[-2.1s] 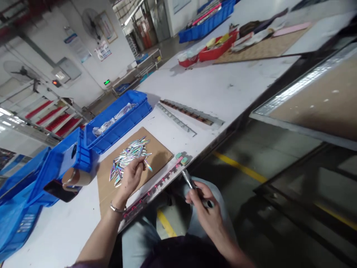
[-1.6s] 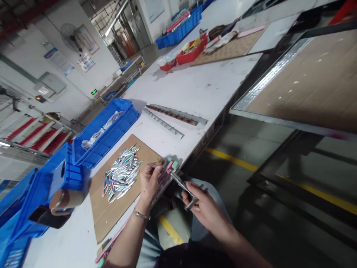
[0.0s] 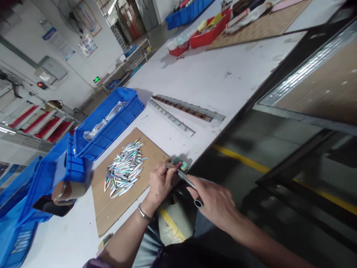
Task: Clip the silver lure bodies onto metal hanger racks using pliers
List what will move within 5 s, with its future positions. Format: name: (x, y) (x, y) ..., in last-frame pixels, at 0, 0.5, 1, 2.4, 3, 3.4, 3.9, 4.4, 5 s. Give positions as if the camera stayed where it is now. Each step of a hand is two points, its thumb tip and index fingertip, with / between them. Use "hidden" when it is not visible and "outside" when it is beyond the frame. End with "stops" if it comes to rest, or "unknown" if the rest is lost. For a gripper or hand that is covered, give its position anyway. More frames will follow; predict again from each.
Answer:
metal T-shaped socket tool: (189, 182) (201, 200) hidden (182, 196) (179, 193) (184, 196) (181, 190) (186, 202) (187, 217)
silver lure body: hidden hidden hidden (154, 176) (161, 177) (160, 176) (163, 177) (164, 181) (162, 176)
left hand: (174, 168)/(177, 171) (153, 176)/(154, 171) (108, 184)/(107, 188) (160, 176)/(161, 176) (166, 178)/(168, 179) (165, 178)/(167, 179) (168, 179)/(169, 179) (171, 186)/(171, 184) (106, 173)/(105, 180)
right hand: (191, 185)/(186, 182) (206, 206)/(203, 202) unknown

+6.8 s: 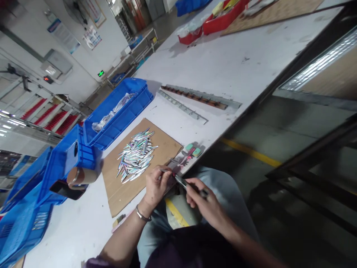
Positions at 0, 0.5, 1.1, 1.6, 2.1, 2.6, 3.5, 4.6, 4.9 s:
metal T-shaped socket tool: (189, 187) (195, 198) (185, 200) (177, 197) (179, 197) (182, 195) (181, 199) (178, 210) (175, 207)
silver lure body: hidden hidden (136, 176) (145, 173) (154, 177) (159, 177) stops
silver lure body: hidden hidden hidden hidden hidden hidden hidden (120, 173) (132, 182)
left hand: (169, 171)/(172, 173) (143, 174)/(145, 174) (133, 174)/(136, 168) (151, 174)/(152, 175) (159, 179)/(161, 179) (163, 180)/(165, 181) (164, 181)/(166, 183) (122, 178)/(124, 174) (133, 185)/(133, 173)
right hand: (184, 186)/(183, 186) (195, 195)/(201, 204) (186, 195)/(188, 199) (179, 192)/(177, 196) (180, 199)/(176, 190) (182, 197)/(176, 190) (181, 199)/(178, 193) (178, 206)/(180, 205) (175, 200)/(174, 205)

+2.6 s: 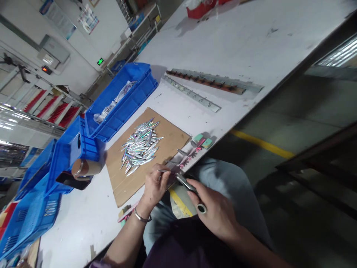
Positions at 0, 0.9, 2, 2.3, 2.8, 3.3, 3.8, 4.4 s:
metal T-shaped socket tool: (189, 187) (187, 190) (184, 201) (181, 199) (176, 196) (179, 198) stops
silver lure body: hidden hidden (123, 165) (135, 175) (143, 174) (151, 177) (155, 179) (157, 178)
left hand: (168, 172)/(170, 173) (169, 173)/(171, 174) (126, 170)/(127, 166) (137, 177)/(137, 164) (149, 175)/(150, 172) (157, 179)/(159, 178) (160, 180)/(162, 180) (161, 180)/(164, 181)
right hand: (188, 189)/(182, 182) (188, 190)/(184, 185) (184, 198)/(186, 197) (181, 192)/(180, 196) (178, 200)/(173, 191) (178, 200)/(175, 192) (182, 187)/(175, 196) (177, 193)/(174, 194)

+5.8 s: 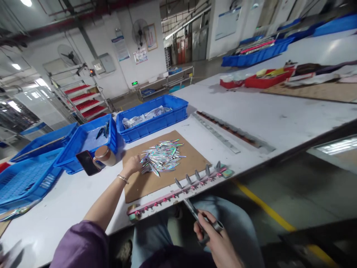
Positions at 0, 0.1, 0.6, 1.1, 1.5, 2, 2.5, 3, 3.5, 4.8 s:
metal T-shaped socket tool: (196, 216) (196, 216) (184, 213) (184, 213) (183, 212) (184, 213) (185, 213) (187, 211) (184, 218) (179, 215)
silver lure body: hidden hidden (162, 174) (169, 181) (174, 185) (172, 185) (172, 186) (175, 187) stops
silver lure body: hidden hidden hidden hidden hidden hidden hidden hidden (149, 172) (164, 191)
left hand: (142, 164)/(143, 161) (143, 165)/(144, 161) (165, 178)/(167, 182) (172, 186)/(172, 189) (175, 191)/(175, 192) (174, 190)/(174, 193) (175, 191)/(174, 194) (158, 170)/(154, 169) (157, 174)/(154, 177) (169, 194)/(169, 196)
right hand: (197, 212)/(195, 213) (196, 213)/(194, 214) (187, 207)/(182, 211) (184, 216)/(181, 206) (189, 206)/(179, 211) (184, 217)/(183, 208) (185, 208)/(184, 213) (189, 206)/(190, 216) (188, 213)/(186, 220) (176, 216)/(176, 210)

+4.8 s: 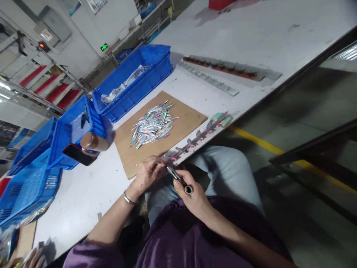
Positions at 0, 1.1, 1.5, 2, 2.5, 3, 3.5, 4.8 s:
metal T-shaped socket tool: (178, 178) (176, 178) (177, 175) (174, 171) (176, 168) (178, 180) (176, 181) (164, 182)
left hand: (164, 164)/(165, 165) (163, 163)/(164, 164) (163, 164)/(165, 165) (165, 164)/(166, 164) (166, 164)/(167, 164) (165, 166)/(166, 166) (139, 144)/(138, 144) (145, 169)/(147, 170)
right hand: (176, 180)/(175, 174) (180, 171)/(173, 177) (177, 174)/(171, 175) (184, 179)/(175, 172) (185, 180)/(174, 172) (179, 176)/(179, 181) (179, 177)/(180, 182) (169, 189)/(165, 179)

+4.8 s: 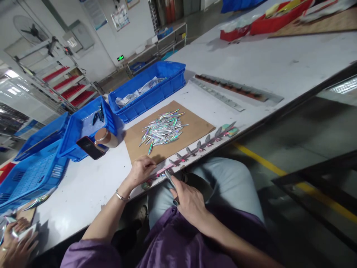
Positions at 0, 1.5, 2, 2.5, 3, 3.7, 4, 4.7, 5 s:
metal T-shaped socket tool: (171, 181) (181, 192) (183, 198) (185, 190) (180, 185) (181, 185) (176, 187) (176, 193) (173, 191)
silver lure body: (152, 164) (167, 185) (132, 171) (158, 164) (163, 166) (164, 166) (163, 167) stops
silver lure body: hidden hidden hidden hidden hidden hidden hidden (142, 152) (147, 170)
left hand: (155, 165)/(156, 167) (169, 193)/(170, 191) (142, 173)/(142, 172) (165, 168)/(164, 170) (169, 170)/(169, 172) (169, 169)/(168, 171) (168, 172)/(168, 172) (150, 154)/(147, 155) (152, 172)/(152, 174)
right hand: (175, 189)/(172, 178) (172, 193)/(174, 194) (188, 189)/(182, 190) (183, 191)/(182, 187) (178, 190)/(178, 181) (178, 185)/(177, 180) (177, 184)/(172, 185) (176, 189)/(179, 193) (173, 187)/(168, 189)

